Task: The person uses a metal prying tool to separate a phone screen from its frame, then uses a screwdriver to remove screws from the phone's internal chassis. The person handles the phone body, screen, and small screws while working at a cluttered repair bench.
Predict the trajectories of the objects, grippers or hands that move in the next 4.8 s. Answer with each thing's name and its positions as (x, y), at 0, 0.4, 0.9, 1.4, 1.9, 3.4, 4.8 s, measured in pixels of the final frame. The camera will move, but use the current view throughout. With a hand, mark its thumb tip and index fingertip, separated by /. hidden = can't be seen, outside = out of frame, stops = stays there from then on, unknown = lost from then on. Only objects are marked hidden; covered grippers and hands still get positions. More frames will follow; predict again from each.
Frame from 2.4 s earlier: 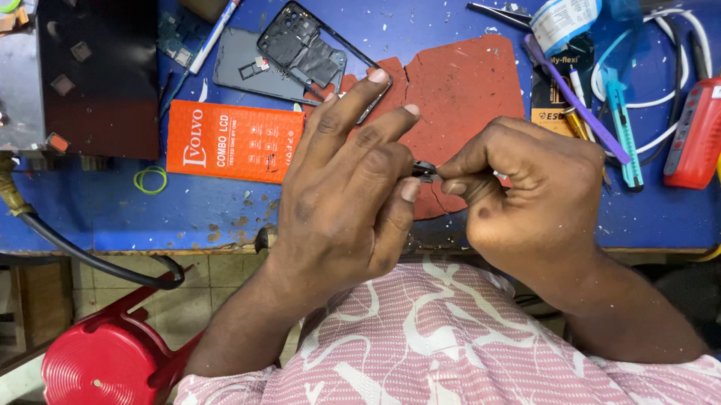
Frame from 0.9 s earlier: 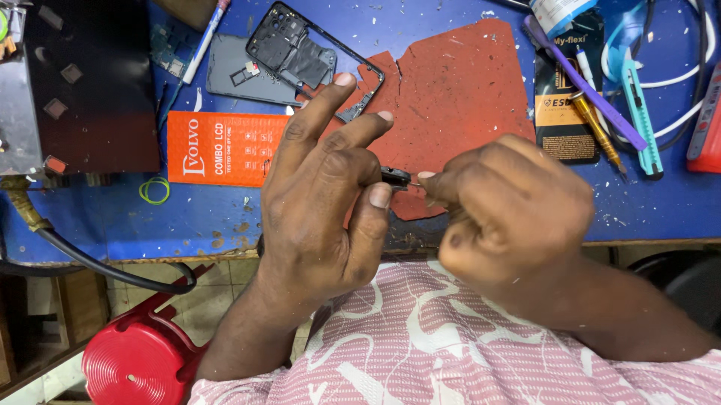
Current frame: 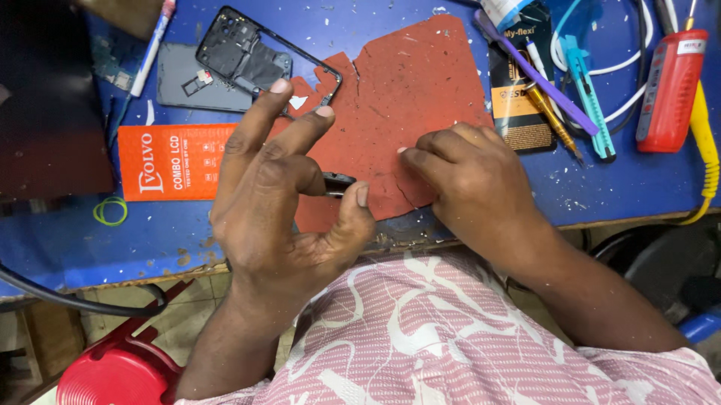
phone chassis: (333, 183) (335, 176) (338, 179) (334, 194) (334, 201) (343, 205) (332, 209)
phone screen panel: (333, 192) (334, 185) (340, 189) (337, 203) (336, 212) (346, 215) (335, 219)
thin metal prying blade: (417, 164) (435, 155) stops
black flexible plastic sheet: (522, 90) (522, 90) (518, 76) (527, 190) (376, 182) (293, 219) (392, 235)
purple toothbrush: (537, 74) (537, 74) (551, 63) stops
left hand: (357, 177)/(321, 139) (372, 172)/(324, 154) (325, 173)/(316, 171) (314, 187)/(314, 189) (317, 200)/(314, 200) (335, 201)/(326, 201) (322, 212)/(314, 211)
right hand: (429, 173)/(405, 152) (506, 177)/(527, 103) (532, 143)/(542, 113) (544, 178)/(554, 150) (373, 235)/(414, 214) (387, 235)/(358, 230) (407, 236)/(410, 205)

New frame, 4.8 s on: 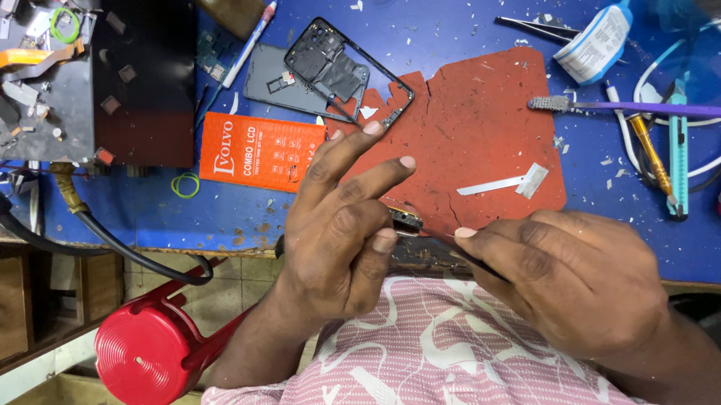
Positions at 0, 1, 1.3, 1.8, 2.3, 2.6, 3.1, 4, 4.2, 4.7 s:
phone chassis: (400, 219) (403, 218) (405, 216) (415, 220) (412, 218) (412, 218) (407, 209) (346, 155) (342, 164) (325, 157)
phone screen panel: (401, 230) (403, 228) (408, 226) (416, 230) (412, 228) (413, 229) (407, 217) (345, 161) (341, 170) (322, 164)
black flexible plastic sheet: (473, 256) (459, 253) (449, 251) (454, 246) (450, 241) (439, 233) (447, 221) (407, 195) (406, 200) (432, 222)
left hand: (392, 221)/(382, 219) (397, 217)/(389, 214) (400, 215)/(391, 212) (415, 217)/(400, 215) (407, 214)/(393, 214) (404, 216)/(396, 213) (415, 222)/(397, 206) (368, 151)/(318, 144) (328, 133)/(277, 137) (218, 138)/(256, 97)
right hand: (464, 258)/(475, 229) (452, 265)/(457, 227) (451, 262)/(451, 232) (461, 268)/(457, 235) (449, 260)/(455, 230) (449, 248)/(454, 229) (434, 235)/(461, 220) (421, 215)/(407, 181) (415, 221)/(403, 180) (404, 216)/(404, 192)

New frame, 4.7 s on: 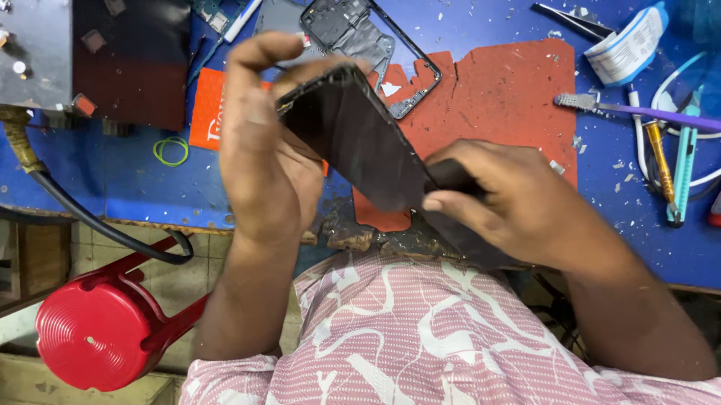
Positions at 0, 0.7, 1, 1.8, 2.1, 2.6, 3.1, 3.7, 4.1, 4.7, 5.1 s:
phone chassis: (360, 133) (379, 133) (376, 137) (401, 126) (489, 125) (506, 125) (469, 119) (422, 154) (485, 110) (512, 118) (464, 174)
phone screen panel: (356, 141) (379, 126) (377, 128) (397, 121) (478, 141) (490, 130) (462, 137) (398, 149) (355, 155) (288, 86) (255, 109)
black flexible plastic sheet: (464, 214) (470, 239) (471, 243) (470, 229) (605, 203) (527, 153) (468, 200) (559, 150) stops
left hand: (256, 96)/(291, 53) (273, 116)/(386, 68) (271, 121)/(376, 79) (308, 176)/(360, 72) (306, 129)/(285, 39) (483, 153)/(500, 94) (493, 166)/(472, 92) (423, 191)/(380, 54) (312, 179)/(314, 22) (312, 120)/(302, 40) (404, 200)/(419, 64)
right hand: (431, 205)/(431, 179) (444, 240)/(434, 163) (440, 243)/(430, 154) (457, 189)/(474, 129) (558, 181)/(610, 102) (495, 185)/(554, 63) (459, 209)/(467, 190) (455, 252)/(464, 148) (532, 204)/(506, 123) (594, 161)/(506, 137) (557, 181)/(466, 157)

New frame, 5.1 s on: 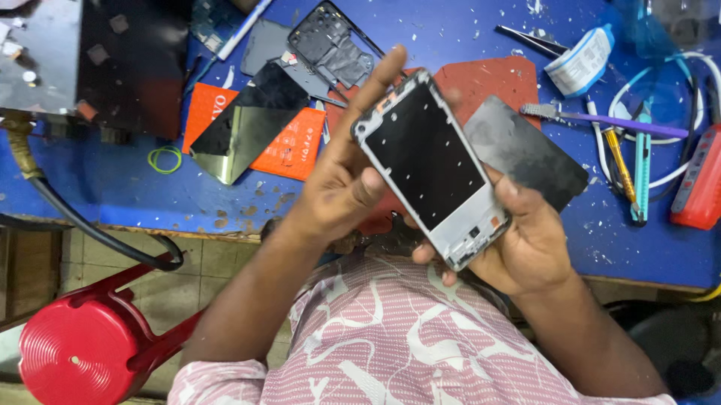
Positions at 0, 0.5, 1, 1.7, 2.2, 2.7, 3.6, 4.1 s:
phone chassis: (430, 169) (400, 153) (427, 79) (401, 84) (353, 81) (344, 109) (331, 110) (335, 116)
red rotary tool with metal shaft: (699, 180) (699, 180) outside (634, 49) outside outside outside outside
left hand: (370, 186)/(386, 73) (337, 100)/(416, 50) outside (364, 12)/outside outside/(431, 9) (387, 38)/(441, 63) (375, 45)/(429, 67) (374, 54)/(433, 72)
right hand: (516, 175)/(435, 157) (703, 140)/(678, 156) (680, 150)/(680, 174) (672, 162)/(695, 155) (566, 81)/(580, 17) (540, 100)/(537, 59) (540, 123)/(528, 77) (529, 132)/(514, 84)

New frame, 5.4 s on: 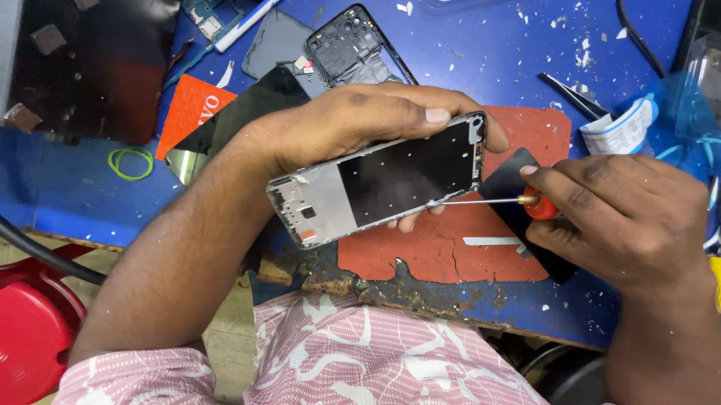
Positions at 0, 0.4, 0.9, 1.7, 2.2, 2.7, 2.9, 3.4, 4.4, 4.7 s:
phone chassis: (380, 180) (384, 179) (387, 178) (389, 174) (391, 171) (395, 164) (395, 160) (398, 149) (396, 99) (386, 88)
red rotary tool with metal shaft: (543, 202) (533, 205) (527, 209) (513, 212) (506, 214) (496, 217) (493, 217) (486, 219) stops
left hand: (441, 122)/(493, 146) (446, 118)/(492, 137) (442, 118)/(495, 130) (444, 109)/(496, 124) (443, 106)/(498, 124) (441, 98)/(495, 113) (440, 97)/(498, 107) (434, 80)/(489, 93) outside/(447, 34) outside/(440, 16)
right hand: (530, 215)/(536, 170) (525, 209)/(520, 167) (518, 211)/(515, 172) (505, 218)/(503, 179) (502, 215)/(499, 186) (486, 227)/(488, 186) (485, 229)/(487, 189) (479, 239)/(478, 192) (478, 236)/(477, 187) (481, 225)/(480, 182)

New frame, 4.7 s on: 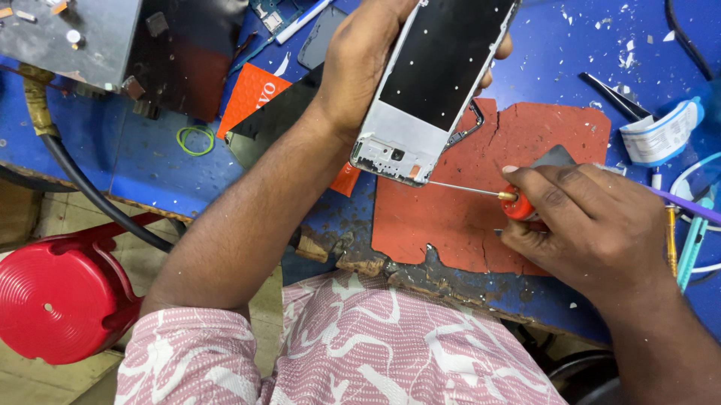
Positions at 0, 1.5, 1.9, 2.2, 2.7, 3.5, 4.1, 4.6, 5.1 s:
phone chassis: (435, 77) (396, 50) (383, 52) (376, 53) (365, 51) (432, 22) (426, 16) (406, 10) (460, 22)
left hand: outside/(490, 12) outside outside outside outside (365, 47)/outside (358, 49)/outside (339, 38)/outside (401, 89)/outside
right hand: (514, 214)/(517, 171) (509, 212)/(519, 162) (508, 207)/(517, 163) (507, 208)/(515, 167) (498, 219)/(504, 173) (510, 215)/(520, 164) (509, 219)/(519, 167) (505, 225)/(517, 169) (509, 225)/(520, 171)

